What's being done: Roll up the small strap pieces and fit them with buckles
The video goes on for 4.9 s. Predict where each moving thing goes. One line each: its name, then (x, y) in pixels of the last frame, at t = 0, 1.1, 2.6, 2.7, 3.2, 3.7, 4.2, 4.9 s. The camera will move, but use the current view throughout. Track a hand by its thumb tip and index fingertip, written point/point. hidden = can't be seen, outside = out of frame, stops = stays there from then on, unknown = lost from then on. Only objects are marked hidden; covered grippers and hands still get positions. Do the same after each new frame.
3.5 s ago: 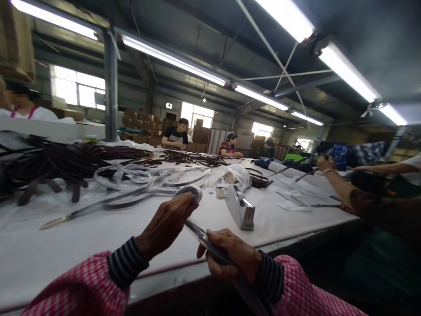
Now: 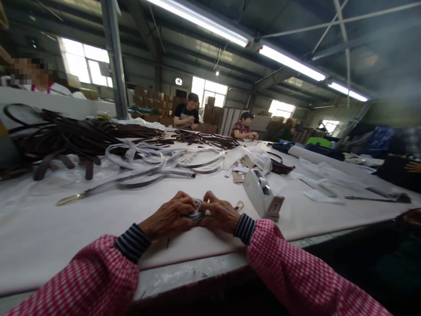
plastic-sleeved strap with buckle: (196, 211) (196, 199) (186, 191) (186, 192) (186, 194) (184, 197) (183, 197) (181, 192)
brown and white cardboard strip: hidden hidden hidden hidden (237, 202) (217, 198) (206, 201) (197, 198)
tan cardboard strip: hidden hidden hidden hidden (242, 194) (241, 205) stops
left hand: (195, 222)/(197, 221) (199, 212)/(197, 211) (187, 195)/(185, 199) (187, 194)/(185, 199) (187, 195)/(185, 197) (182, 185)/(186, 189) (181, 185)/(187, 186) (182, 182)/(183, 187)
right hand: (200, 224)/(198, 212) (196, 214)/(198, 209) (223, 177)/(225, 175) (223, 178)/(225, 176) (242, 217)/(241, 225) (231, 204)/(230, 208) (221, 203)/(222, 209) (204, 198)/(206, 204)

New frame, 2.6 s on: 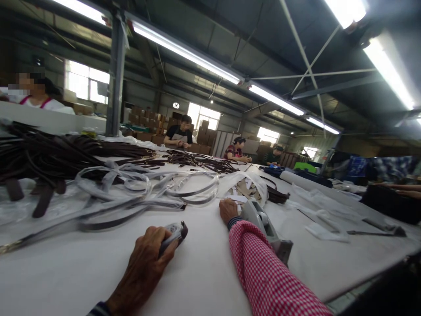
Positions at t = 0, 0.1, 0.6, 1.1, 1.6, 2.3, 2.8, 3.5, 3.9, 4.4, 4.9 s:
plastic-sleeved strap with buckle: (172, 235) (172, 236) (171, 241) (168, 250) (168, 246) (165, 243) (161, 247) (171, 257) (170, 260) (173, 273) (175, 272)
brown and white cardboard strip: hidden hidden (236, 249) (214, 253) (198, 255) (186, 251) (180, 256) (184, 278) hidden hidden hidden
tan cardboard strip: hidden hidden (242, 236) (242, 250) stops
left hand: (173, 241)/(170, 246) (173, 240)/(169, 246) (173, 243)/(170, 245) (168, 231)/(172, 235) (166, 229)/(174, 228) (168, 227)/(168, 233) (170, 229)/(167, 240) (186, 275)/(180, 281) (182, 276)/(176, 282) (173, 268)/(178, 258) (176, 263)/(179, 260)
right hand: (217, 209)/(219, 206) (218, 210)/(220, 208) (244, 273)/(244, 287) (233, 266)/(231, 269) (219, 260)/(218, 266) (197, 253)/(198, 259) (185, 267)/(194, 261) (181, 300)/(174, 311) (183, 289)/(173, 297) (183, 273)/(180, 283) (176, 276)/(176, 271)

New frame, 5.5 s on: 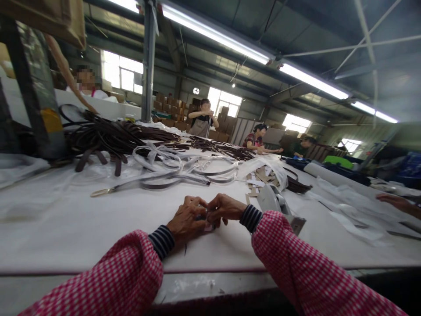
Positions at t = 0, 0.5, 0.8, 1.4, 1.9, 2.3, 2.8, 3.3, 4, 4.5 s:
plastic-sleeved strap with buckle: (208, 219) (205, 215) (207, 213) (211, 216) (210, 219) (210, 218) (209, 215) (207, 211) (204, 205) (203, 205)
brown and white cardboard strip: hidden hidden hidden (208, 224) (209, 223) (209, 224) (209, 221) (208, 214) (207, 203) (206, 204)
piece of clear tape: hidden hidden hidden hidden hidden (296, 211) (300, 217) (299, 238) (210, 204) (208, 204)
right hand: (209, 221)/(209, 222) (210, 219)/(203, 220) (213, 223)/(206, 221) (216, 240)/(207, 228) (299, 215)/(294, 213) (302, 214)/(303, 221) (307, 214)/(308, 219) (303, 233)/(309, 243) (210, 203)/(214, 212) (208, 204)/(216, 212)

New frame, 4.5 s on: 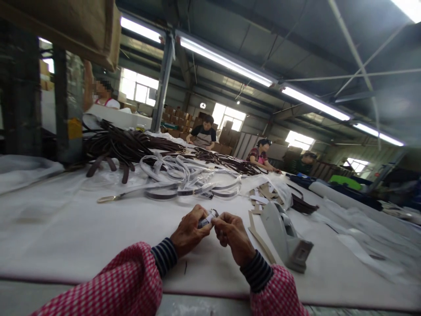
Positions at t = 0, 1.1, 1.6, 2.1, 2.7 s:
plastic-sleeved strap with buckle: (207, 219) (199, 221) (76, 314) hidden hidden
brown and white cardboard strip: (209, 219) (201, 212) (93, 294) hidden hidden
left hand: (211, 223)/(207, 225) (202, 207)/(199, 214) (82, 315)/outside unknown
right hand: (212, 218)/(219, 227) (205, 213)/(206, 214) (183, 249)/(186, 217) (185, 251)/(178, 245) (188, 241)/(184, 245)

